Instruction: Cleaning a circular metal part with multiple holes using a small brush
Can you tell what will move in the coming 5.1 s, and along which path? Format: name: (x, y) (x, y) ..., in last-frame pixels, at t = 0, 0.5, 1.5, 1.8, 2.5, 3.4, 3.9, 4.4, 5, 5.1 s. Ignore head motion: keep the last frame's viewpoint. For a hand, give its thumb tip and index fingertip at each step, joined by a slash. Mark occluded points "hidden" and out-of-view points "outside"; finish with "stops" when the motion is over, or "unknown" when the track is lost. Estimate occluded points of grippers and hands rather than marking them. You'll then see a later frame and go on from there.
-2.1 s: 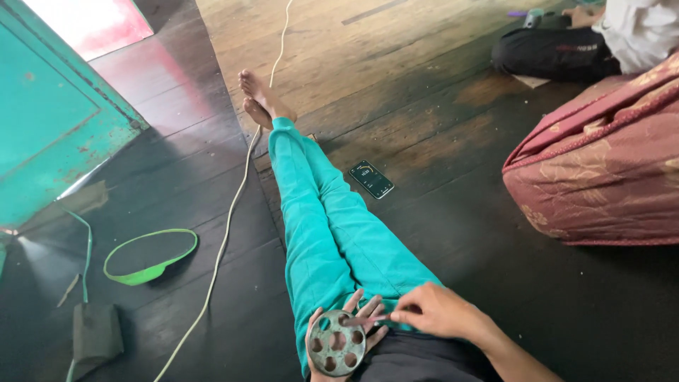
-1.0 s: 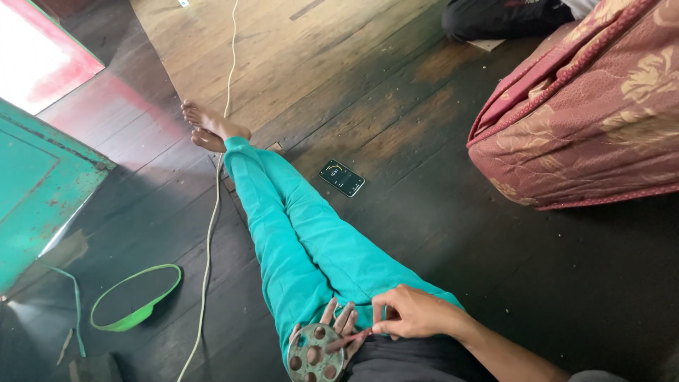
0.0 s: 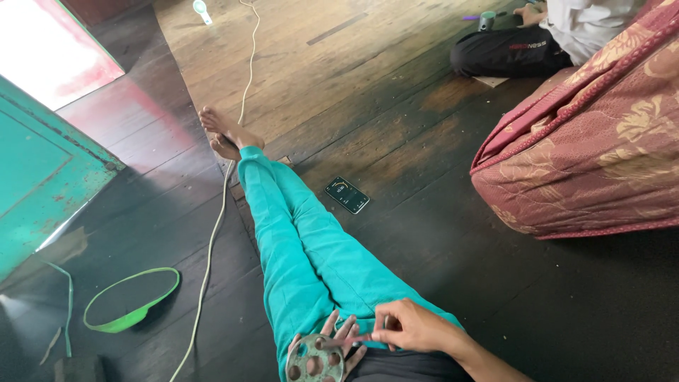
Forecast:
small pink-handled brush: (352, 341) (352, 333) (353, 332) (354, 334) (352, 345) (345, 348) (339, 353) (346, 345) (365, 319) (358, 323)
left hand: (299, 336)/(337, 312) (301, 333)/(340, 310) (303, 333)/(341, 310) (301, 335)/(340, 310) (300, 332)/(339, 309) (299, 335)/(338, 309) (306, 330)/(343, 304) (302, 327)/(338, 304) (296, 321)/(337, 297) (295, 320)/(337, 296)
right hand: (376, 340)/(382, 338) (377, 334)/(381, 332) (378, 334)/(379, 329) (377, 336)/(379, 332) (377, 343)/(378, 339) (371, 343)/(372, 341) (363, 347)/(370, 344) (367, 337)/(373, 340) (388, 315)/(388, 315) (383, 319)/(384, 318)

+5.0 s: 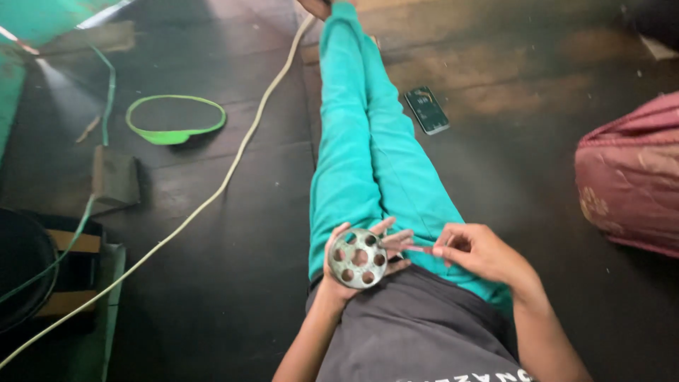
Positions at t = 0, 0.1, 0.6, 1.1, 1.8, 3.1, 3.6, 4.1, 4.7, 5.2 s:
small pink-handled brush: (414, 248) (405, 248) (399, 246) (384, 257) (414, 248) (422, 239) (416, 247) (411, 243) (387, 255) (383, 255)
right hand: (440, 254)/(440, 254) (433, 255)/(433, 254) (427, 254)/(426, 251) (412, 263)/(412, 262) (441, 254)/(441, 255) (449, 246)/(449, 248) (443, 254)/(445, 257) (437, 251)/(438, 255) (414, 259)/(415, 260) (410, 258)/(413, 259)

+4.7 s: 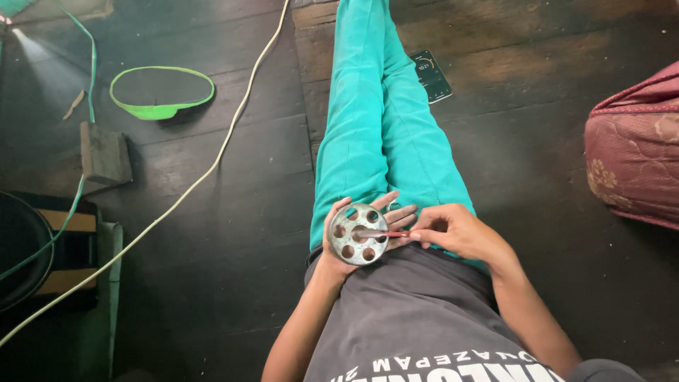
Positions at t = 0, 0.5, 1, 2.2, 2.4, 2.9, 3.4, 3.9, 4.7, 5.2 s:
small pink-handled brush: (389, 235) (386, 235) (393, 230) (390, 233) (409, 227) (406, 230) (386, 236) (407, 229) stops
right hand: (416, 238)/(417, 239) (413, 237)/(415, 238) (424, 232)/(426, 236) (419, 237)/(417, 238) (435, 235)/(434, 236) (431, 237)/(431, 237) (415, 239)/(416, 241) (436, 235)/(436, 237) stops

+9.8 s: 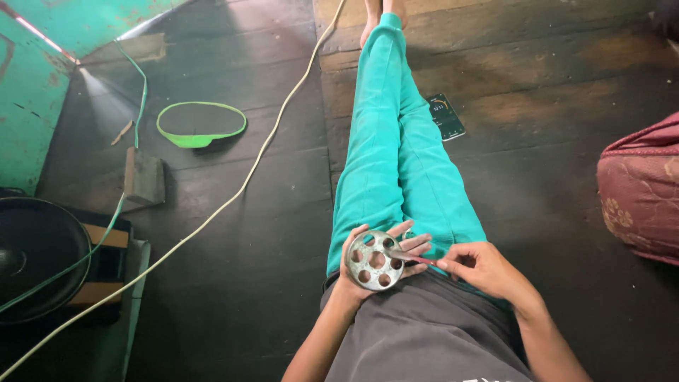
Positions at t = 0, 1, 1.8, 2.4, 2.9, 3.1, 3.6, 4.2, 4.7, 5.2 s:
small pink-handled brush: (418, 259) (415, 244) (414, 248) (417, 242) (396, 248) (397, 244) (376, 246) (377, 245) (387, 242) (410, 238)
right hand: (443, 267)/(448, 274) (439, 254)/(439, 242) (442, 258)/(441, 259) (443, 250)/(445, 255) (421, 256)/(425, 260) (422, 252)/(425, 258) (399, 254)/(404, 258) (399, 253)/(408, 259) (404, 252)/(413, 259) (437, 252)/(438, 256)

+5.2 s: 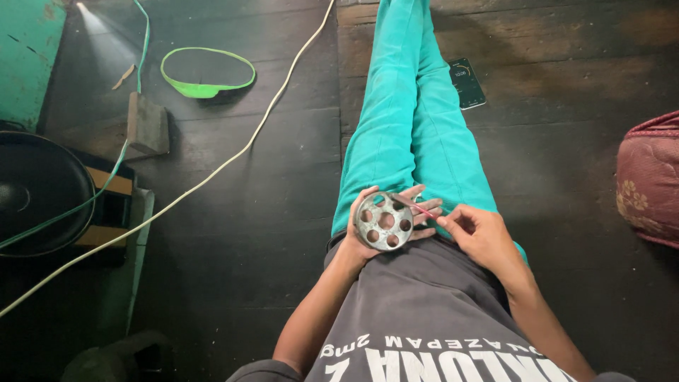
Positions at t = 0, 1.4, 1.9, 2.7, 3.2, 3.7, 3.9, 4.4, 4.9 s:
small pink-handled brush: (419, 209) (430, 226) (437, 228) (430, 237) (431, 227) (428, 224) (426, 225) (428, 227) (432, 225)
left hand: (376, 183)/(422, 182) (382, 193)/(426, 189) (382, 195)/(426, 191) (380, 197)/(424, 192) (382, 197)/(427, 193) (379, 197)/(425, 194) (373, 191)/(420, 188) stops
right hand: (445, 224)/(446, 229) (457, 238)/(459, 241) (456, 239)/(459, 243) (456, 246)/(456, 248) (460, 239)/(457, 243) (457, 237)/(453, 239) (458, 237)/(453, 239) stops

